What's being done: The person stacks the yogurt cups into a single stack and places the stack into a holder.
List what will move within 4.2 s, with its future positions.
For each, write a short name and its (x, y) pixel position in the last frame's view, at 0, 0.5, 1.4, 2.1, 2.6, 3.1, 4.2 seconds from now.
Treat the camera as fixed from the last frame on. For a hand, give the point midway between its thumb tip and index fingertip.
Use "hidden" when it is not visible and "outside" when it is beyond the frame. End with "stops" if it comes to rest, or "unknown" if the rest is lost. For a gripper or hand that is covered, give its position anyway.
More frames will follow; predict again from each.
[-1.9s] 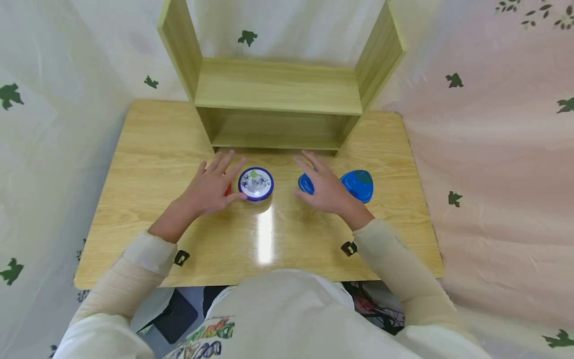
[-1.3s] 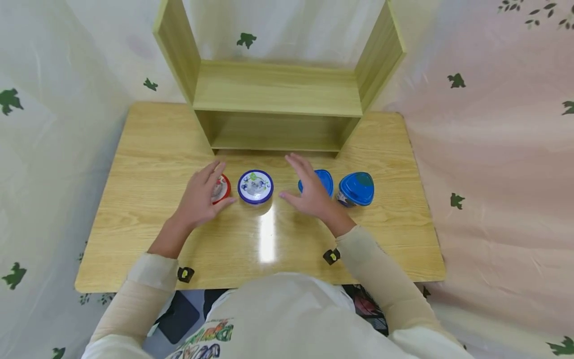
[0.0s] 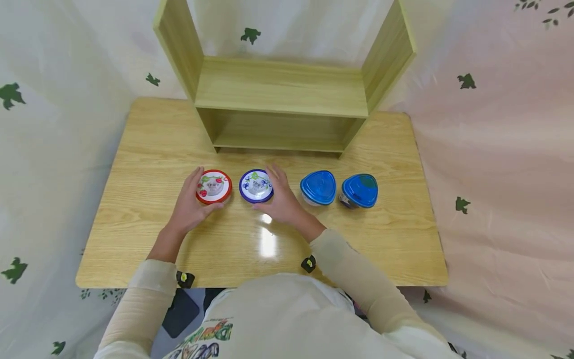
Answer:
yogurt cup with round navy-rimmed lid: (257, 187) (255, 188) (259, 186) (259, 185) (258, 180) (250, 174) (215, 172)
right hand: (259, 185) (259, 186) (263, 186) (263, 184) (260, 180) (253, 173) (218, 170)

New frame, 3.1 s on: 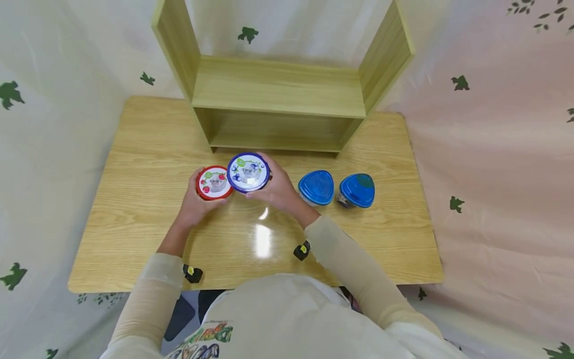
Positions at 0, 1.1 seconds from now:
yogurt cup with round navy-rimmed lid: (248, 175) (214, 173)
right hand: (251, 174) (216, 171)

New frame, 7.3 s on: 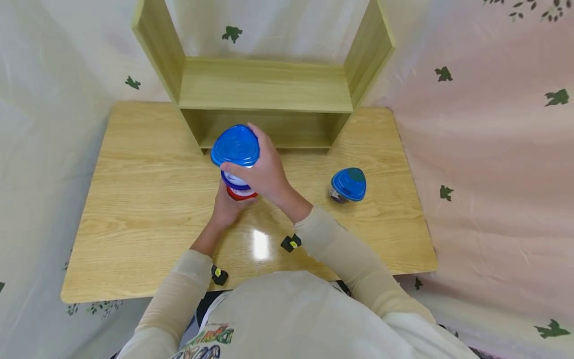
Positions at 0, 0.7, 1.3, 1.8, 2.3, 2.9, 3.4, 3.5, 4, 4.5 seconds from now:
white yogurt cup with triangular blue lid: (236, 155) (238, 159) (238, 159) (239, 159) (239, 159) (239, 159) (240, 159) (240, 158) (238, 159) (238, 167)
mulberry yogurt cup with green-marked blue lid: (347, 185) (347, 185) (347, 185) (347, 185) (346, 183) (328, 177) (304, 154) (300, 146) (274, 102) (228, 106)
right hand: (237, 143) (281, 150) (338, 161) (355, 176) (353, 180) (335, 172) (310, 146) (307, 138) (280, 89) (231, 95)

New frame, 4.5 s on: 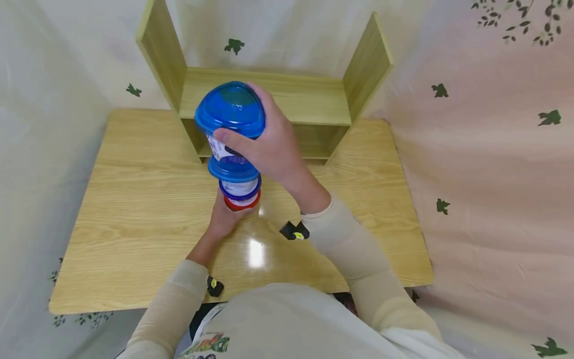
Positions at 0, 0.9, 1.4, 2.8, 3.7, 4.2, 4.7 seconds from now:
yogurt cup with round red-rimmed lid: (242, 204) (242, 204) (242, 205) (242, 204) (244, 203) (254, 199) (260, 194)
yogurt cup with round navy-rimmed lid: (240, 196) (240, 196) (240, 197) (239, 196) (242, 195) (254, 190) (259, 185)
white yogurt cup with triangular blue lid: (236, 177) (235, 178) (234, 178) (235, 178) (239, 176) (251, 172) (257, 166)
mulberry yogurt cup with green-marked blue lid: (230, 122) (228, 129) (230, 131) (227, 131) (233, 129) (250, 123) (258, 117)
left hand: (244, 192) (245, 189) (244, 192) (243, 191) (246, 191) (257, 187) (262, 183)
right hand: (232, 108) (227, 118) (234, 123) (350, 137) (350, 110) stops

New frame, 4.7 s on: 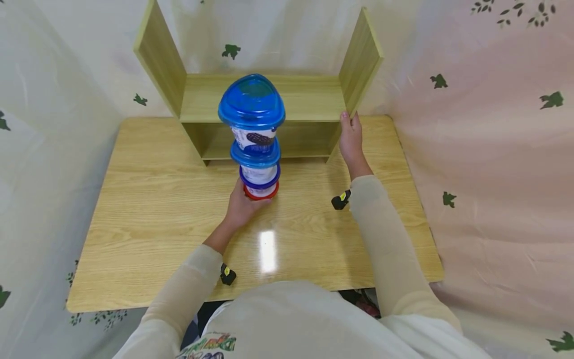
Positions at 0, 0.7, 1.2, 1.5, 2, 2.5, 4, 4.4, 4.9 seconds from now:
yogurt cup with round red-rimmed lid: (261, 193) (256, 176) (261, 170) (265, 166) (264, 160) (261, 154) (265, 131) (264, 126) (268, 114)
yogurt cup with round navy-rimmed lid: (260, 184) (255, 166) (261, 157) (264, 151) (262, 142) (258, 134) (263, 102) (263, 96) (268, 81)
white yogurt cup with triangular blue lid: (257, 166) (252, 144) (259, 131) (262, 122) (257, 109) (252, 96) (256, 46) (259, 37) (268, 17)
mulberry yogurt cup with green-marked blue lid: (253, 117) (246, 87) (257, 67) (260, 56) (251, 36) (248, 26) outside outside outside
left hand: (263, 183) (258, 166) (265, 158) (266, 153) (266, 147) (263, 140) (268, 116) (268, 110) (275, 94)

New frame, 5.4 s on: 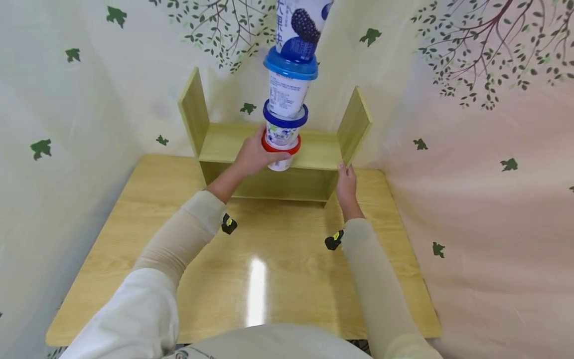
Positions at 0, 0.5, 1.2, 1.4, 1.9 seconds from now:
yogurt cup with round red-rimmed lid: (281, 155) (287, 149) stops
yogurt cup with round navy-rimmed lid: (283, 130) (290, 123) stops
left hand: (286, 140) (292, 135) (291, 132) (290, 131) (271, 134)

